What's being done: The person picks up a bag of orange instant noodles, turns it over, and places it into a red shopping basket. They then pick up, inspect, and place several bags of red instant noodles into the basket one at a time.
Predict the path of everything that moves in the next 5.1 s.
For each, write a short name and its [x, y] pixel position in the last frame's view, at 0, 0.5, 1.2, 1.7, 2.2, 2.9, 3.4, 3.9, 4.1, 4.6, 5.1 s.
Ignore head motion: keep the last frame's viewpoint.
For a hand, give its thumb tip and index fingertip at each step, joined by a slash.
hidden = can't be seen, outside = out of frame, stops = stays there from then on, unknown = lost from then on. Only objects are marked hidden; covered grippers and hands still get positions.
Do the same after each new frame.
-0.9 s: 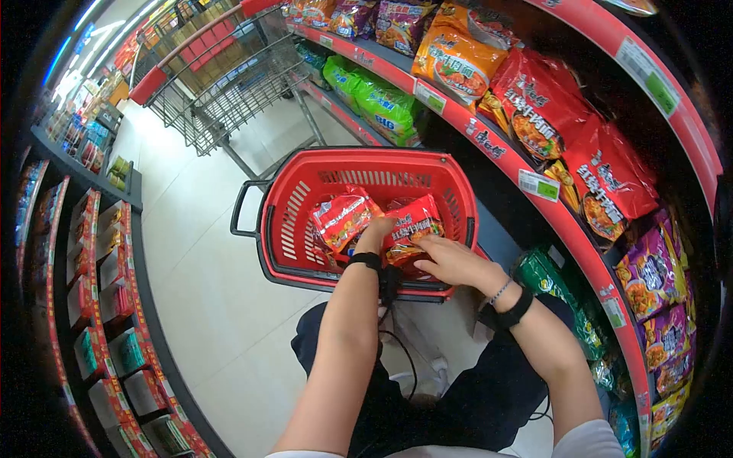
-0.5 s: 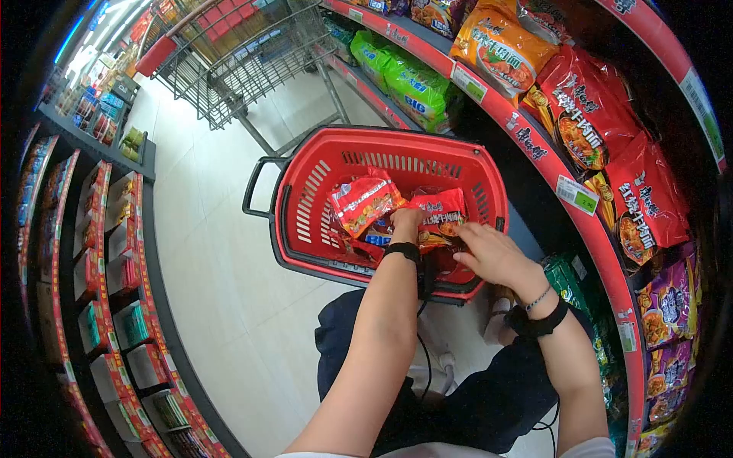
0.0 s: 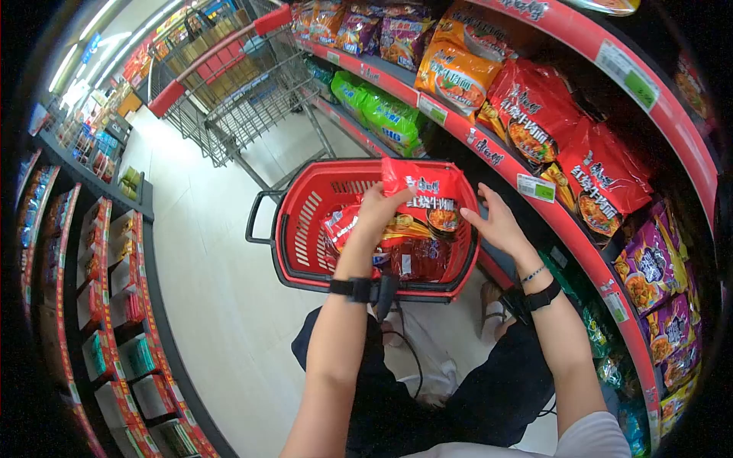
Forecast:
red instant noodle bag: [419, 199] [469, 164] [488, 152] [513, 144] [501, 139] [485, 138] [482, 135] [479, 121] [493, 109] [561, 79] [545, 70]
left hand: [413, 190]/[409, 186] [426, 175]/[436, 176] [435, 156]/[439, 153] [488, 150]/[501, 149] [473, 140]/[485, 139] [457, 141]/[469, 141] [451, 140]/[466, 139] [456, 139]/[472, 132] [471, 136]/[479, 127] [536, 60]/[526, 53] [416, 185]/[421, 182]
right hand: [466, 215]/[478, 185] [508, 198]/[502, 178] [524, 186]/[525, 174] [547, 183]/[547, 170] [595, 106]/[609, 97] [587, 86]/[598, 80] [567, 104]/[580, 90] [510, 157]/[517, 135] [529, 148]/[530, 129] [598, 76]/[593, 92] [573, 83]/[600, 88]

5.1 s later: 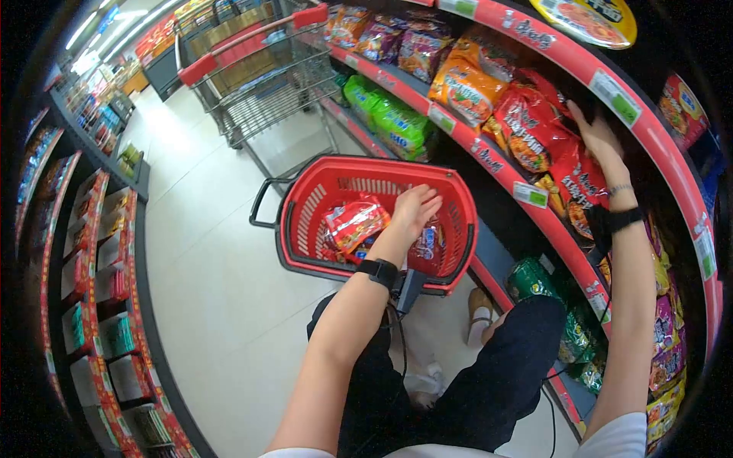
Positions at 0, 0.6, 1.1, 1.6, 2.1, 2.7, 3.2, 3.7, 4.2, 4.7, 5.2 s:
red instant noodle bag: [356, 223] [362, 219] [368, 220] [445, 194] [496, 191] [480, 175] [485, 190] [495, 203] [498, 205] [492, 194] [518, 173]
left hand: [424, 182]/[428, 181] [336, 216]/[346, 217] [357, 207]/[358, 213] [440, 204]/[453, 183] [464, 163]/[469, 160] [460, 167]/[461, 163] [459, 177]/[461, 166] [465, 176]/[470, 172] [456, 168]/[471, 171] [443, 157]/[465, 162] [489, 196]/[490, 178]
right hand: [569, 104]/[594, 111] [406, 264]/[403, 238] [412, 245]/[411, 223] [512, 178]/[470, 201] [536, 207]/[526, 186] [535, 195]/[522, 202] [553, 198]/[542, 197] [546, 202]/[544, 199] [553, 196]/[544, 189] [542, 205]/[532, 187] [549, 204]/[543, 192]

